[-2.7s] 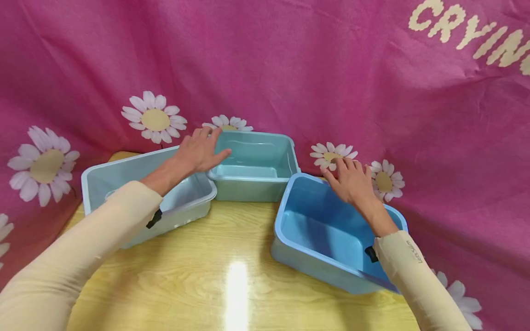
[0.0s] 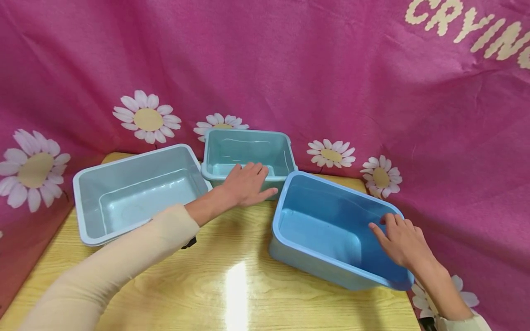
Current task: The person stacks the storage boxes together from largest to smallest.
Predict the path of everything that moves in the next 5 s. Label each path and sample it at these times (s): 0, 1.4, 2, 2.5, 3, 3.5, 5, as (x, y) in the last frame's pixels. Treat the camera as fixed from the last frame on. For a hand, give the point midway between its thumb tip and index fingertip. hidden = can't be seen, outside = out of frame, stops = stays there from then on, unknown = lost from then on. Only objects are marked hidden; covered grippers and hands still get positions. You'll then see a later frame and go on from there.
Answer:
blue plastic storage box: (334, 231) (334, 231) (334, 231) (335, 230) (334, 231) (334, 234) (313, 228)
left hand: (274, 181) (283, 198) (285, 202) (283, 206) (283, 205) (280, 207) (255, 210)
right hand: (373, 223) (396, 241) (400, 249) (400, 251) (398, 251) (397, 250) (378, 237)

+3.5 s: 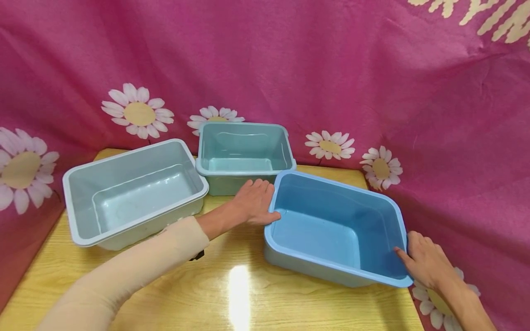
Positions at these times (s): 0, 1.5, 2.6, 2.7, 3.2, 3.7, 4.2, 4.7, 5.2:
blue plastic storage box: (333, 229) (312, 223) (292, 218) (290, 218) (286, 219) stops
left hand: (277, 203) (251, 206) (230, 206) (229, 205) (226, 207) stops
right hand: (397, 244) (377, 231) (357, 223) (356, 222) (352, 224) (349, 224) stops

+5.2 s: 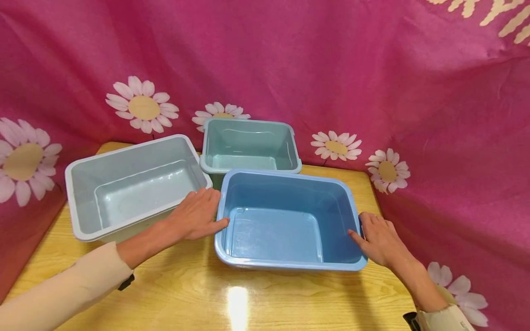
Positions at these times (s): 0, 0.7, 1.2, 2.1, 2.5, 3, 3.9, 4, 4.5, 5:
left hand: (228, 210) (215, 205) (187, 196) (146, 190) (133, 190) (115, 191) (100, 201) (99, 202) (91, 206) (85, 207)
right hand: (352, 226) (355, 220) (341, 199) (307, 181) (294, 176) (279, 173) (250, 170) (246, 170) (230, 168) (219, 163)

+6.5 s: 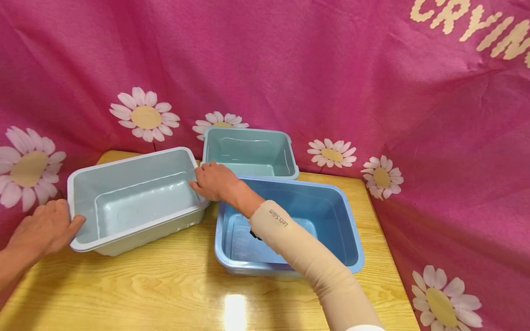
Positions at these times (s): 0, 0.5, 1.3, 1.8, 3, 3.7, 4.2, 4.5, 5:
light gray plastic storage box: (138, 200) (136, 203) (135, 205) (135, 206) (130, 202) (128, 191) (127, 185) (126, 181) (127, 177)
left hand: (84, 214) (82, 214) (81, 214) (82, 217) (73, 208) (66, 197) (59, 191) (55, 188) (57, 183)
right hand: (202, 178) (203, 185) (210, 192) (210, 195) (208, 188) (213, 178) (218, 171) (220, 169) (227, 167)

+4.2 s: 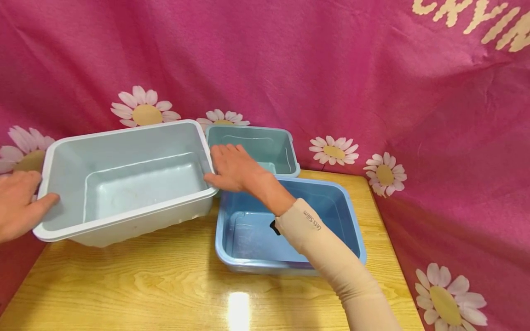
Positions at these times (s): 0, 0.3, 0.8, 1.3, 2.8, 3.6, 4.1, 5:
light gray plastic storage box: (128, 183) (127, 179) (128, 175) (133, 169) (171, 152) (196, 155) (214, 153) (256, 165)
left hand: (61, 189) (57, 186) (58, 182) (62, 172) (100, 161) (126, 156) (143, 156) (186, 161)
right hand: (218, 169) (221, 167) (227, 164) (235, 163) (269, 154) (288, 166) (305, 169) (342, 184)

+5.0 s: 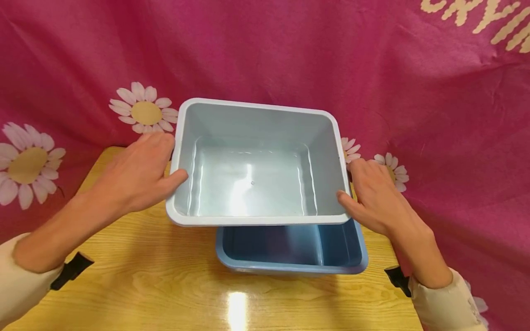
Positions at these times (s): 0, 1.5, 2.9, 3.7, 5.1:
light gray plastic storage box: (259, 166) (290, 185) (296, 200) (295, 207) (293, 215)
left hand: (187, 162) (221, 179) (232, 190) (238, 194) (237, 203)
right hand: (347, 187) (372, 206) (369, 218) (364, 225) (357, 231)

